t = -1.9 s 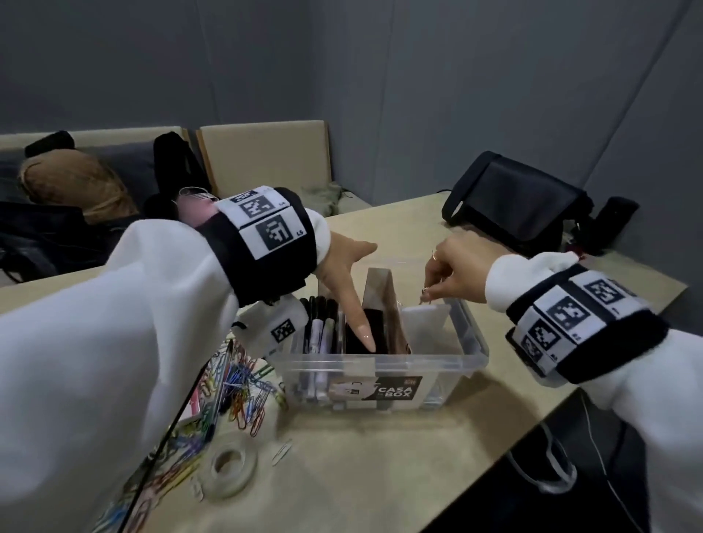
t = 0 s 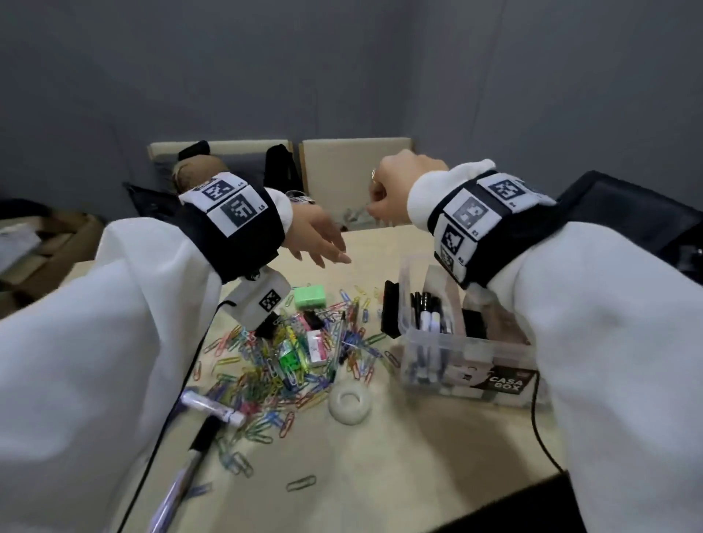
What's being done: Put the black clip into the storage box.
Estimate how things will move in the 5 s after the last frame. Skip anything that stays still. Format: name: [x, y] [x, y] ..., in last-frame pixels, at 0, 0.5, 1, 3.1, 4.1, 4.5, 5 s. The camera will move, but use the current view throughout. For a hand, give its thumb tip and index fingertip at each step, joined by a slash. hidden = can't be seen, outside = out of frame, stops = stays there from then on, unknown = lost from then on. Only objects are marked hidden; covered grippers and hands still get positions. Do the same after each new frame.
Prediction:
black binder clip: [268, 325] [268, 325] [268, 325] [308, 153] [524, 305] stops
black binder clip: hidden [268, 279] [268, 279] [306, 219] [456, 258] [448, 270] [452, 272]
left hand: [351, 258]/[346, 254] [266, 314]/[260, 300] [269, 331]/[267, 309] [293, 199]/[300, 203] [467, 250]/[459, 244] [456, 262]/[449, 256] [458, 263]/[454, 257]

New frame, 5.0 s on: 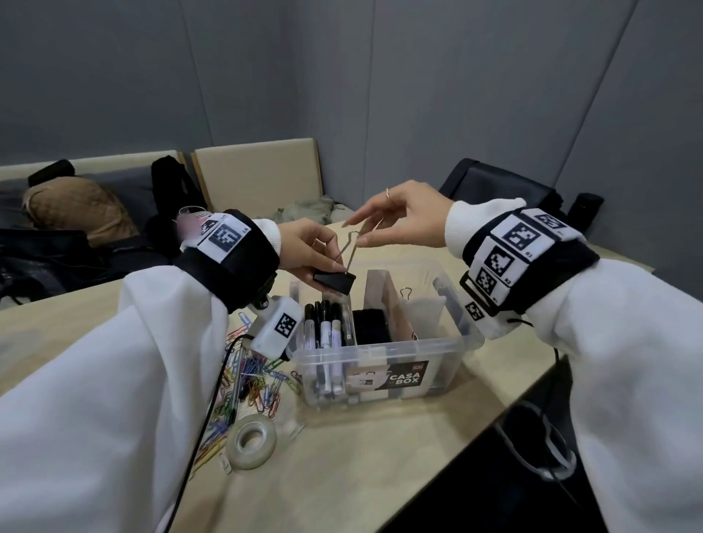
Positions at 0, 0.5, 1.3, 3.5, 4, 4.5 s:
black binder clip: [334, 280] [407, 259] [413, 296] [406, 286] stops
lime green stapler: hidden hidden [22, 394] [22, 394] [68, 381] [111, 370]
left hand: [340, 269]/[334, 264] [345, 268]/[337, 266] [331, 265]/[330, 265] [32, 347]/[30, 346] unknown
right hand: [358, 242]/[350, 228] [413, 224]/[414, 223] [417, 281]/[414, 280] [205, 346]/[204, 330] [195, 338]/[195, 324] [184, 345]/[189, 326]

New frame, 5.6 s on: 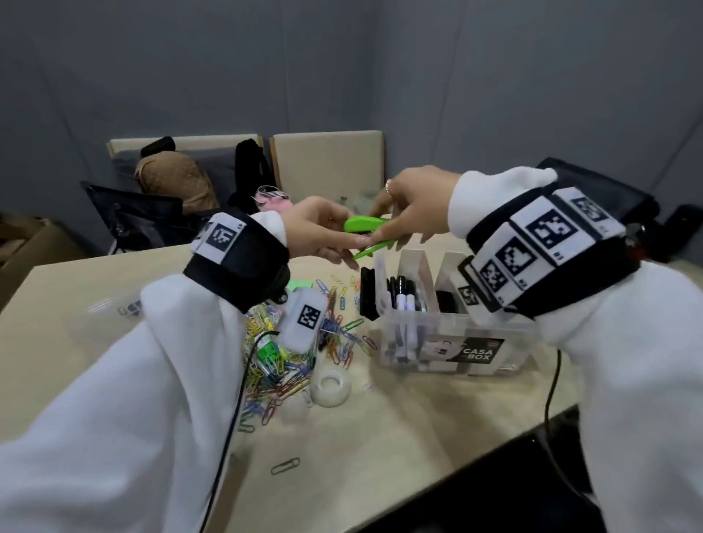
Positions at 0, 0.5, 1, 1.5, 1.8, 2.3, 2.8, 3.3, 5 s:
lime green stapler: [368, 233] [448, 296] hidden hidden hidden hidden hidden hidden hidden
left hand: [366, 247]/[368, 241] [399, 287]/[381, 251] [398, 283]/[381, 256] [397, 283]/[382, 257] [397, 282]/[382, 257] [397, 283]/[384, 254] [397, 282]/[385, 252] [397, 282]/[385, 252] [275, 308]/[278, 297]
right hand: [368, 239]/[370, 230] [460, 301]/[459, 279] [466, 311]/[453, 314] [446, 313]/[446, 311] [467, 315]/[454, 314] [463, 312]/[445, 316] [469, 312]/[453, 316] [467, 313]/[444, 306] [317, 300]/[329, 306]

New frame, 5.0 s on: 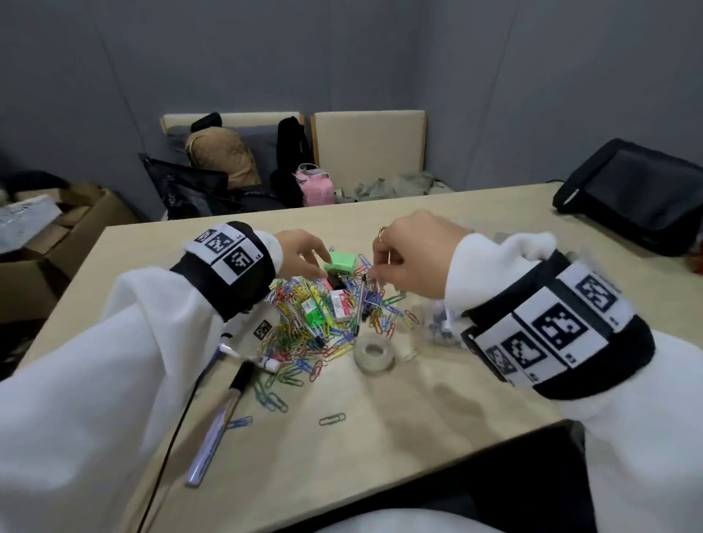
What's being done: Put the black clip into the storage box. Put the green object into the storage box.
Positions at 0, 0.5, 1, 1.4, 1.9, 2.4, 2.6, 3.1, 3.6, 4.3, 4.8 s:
small white and red box: [342, 303] [342, 303] [340, 301] [339, 300] [329, 263] [226, 246] [211, 247] [141, 236] [116, 237] [144, 246] [259, 200]
small green and white box: [312, 313] [312, 313] [310, 315] [272, 273] [231, 260] [183, 244] [168, 244] hidden hidden hidden hidden
blue plastic case: [190, 359] [190, 359] [190, 359] [190, 359] [190, 359] [190, 359] [190, 359] [190, 359] [190, 359] [236, 347] [395, 166]
white marker with blue cap: [250, 357] [250, 357] [250, 357] [250, 357] [250, 357] [250, 357] [250, 357] [184, 341] [217, 325] [273, 347] [303, 359]
left hand: [329, 274]/[330, 264] [322, 321]/[316, 290] [316, 309]/[307, 299] [281, 266]/[274, 262] [251, 259]/[246, 260] [232, 244]/[221, 250] [214, 237]/[206, 251] [137, 228]/[140, 229] [108, 225]/[116, 236] [133, 231]/[139, 243] [258, 187]/[243, 193]
right hand: [376, 265]/[387, 272] [382, 368]/[375, 349] [341, 305]/[340, 291] [336, 321]/[342, 289] [324, 290]/[331, 250] [234, 276]/[225, 223] [220, 274]/[219, 222] [254, 389]/[230, 374] [231, 334]/[205, 329] [253, 363]/[248, 332] [384, 183]/[385, 153]

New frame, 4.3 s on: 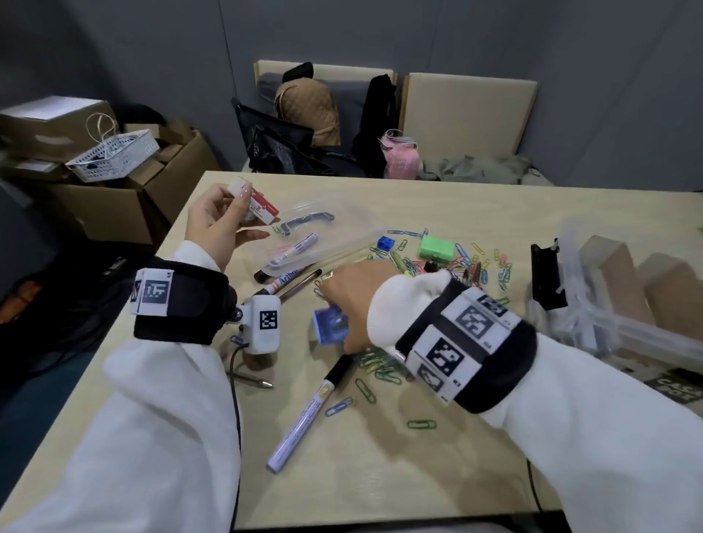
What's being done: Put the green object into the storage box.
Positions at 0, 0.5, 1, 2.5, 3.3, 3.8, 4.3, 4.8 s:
small white and red box: [255, 202] [385, 171] [435, 185] hidden [628, 204] [577, 222] stops
blue plastic case: [331, 325] [570, 153] [667, 260] hidden [681, 312] stops
light green block: [436, 248] [436, 248] [436, 248] [481, 216] [654, 227] [639, 282] [639, 285] [636, 280]
white marker with blue cap: [383, 343] [430, 378] stops
left hand: [246, 186]/[251, 199] [385, 156]/[369, 161] [442, 186]/[448, 189] [483, 237]/[472, 206] [652, 252]/[638, 213] [594, 250]/[586, 204] [589, 250]/[587, 205] [589, 249]/[585, 210]
right hand: [345, 346]/[343, 311] [545, 172]/[549, 134] [679, 285]/[661, 251] [645, 276]/[636, 262] [657, 257]/[660, 217] [670, 330]/[678, 295] [677, 257]/[676, 254] [689, 256]/[686, 249]

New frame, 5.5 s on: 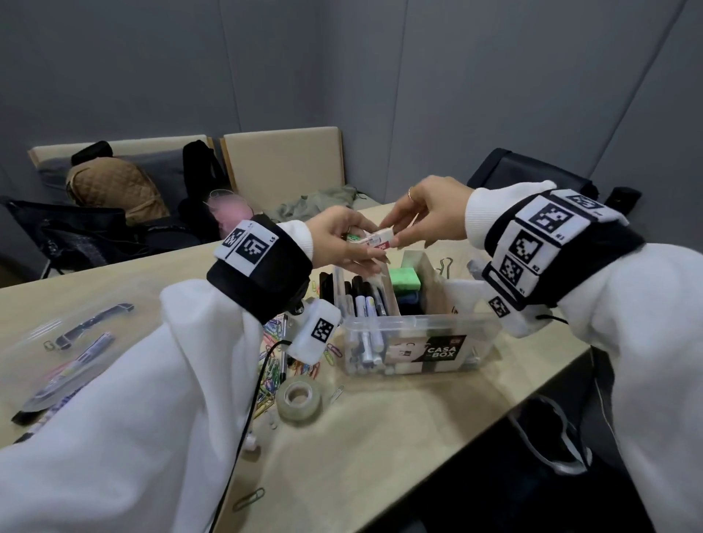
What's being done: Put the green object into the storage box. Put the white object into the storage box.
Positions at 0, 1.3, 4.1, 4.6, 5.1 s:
small white and red box: [380, 240] [412, 308] hidden hidden [407, 309]
small green and white box: [354, 237] [355, 256] hidden hidden hidden
left hand: [375, 255]/[379, 236] [362, 266]/[360, 258] [363, 259]/[354, 245] [366, 258]/[357, 248] [365, 261]/[357, 250]
right hand: [388, 242]/[381, 229] [422, 297]/[416, 280] [418, 286]/[418, 276] [419, 296]/[416, 282] [417, 305]/[417, 301]

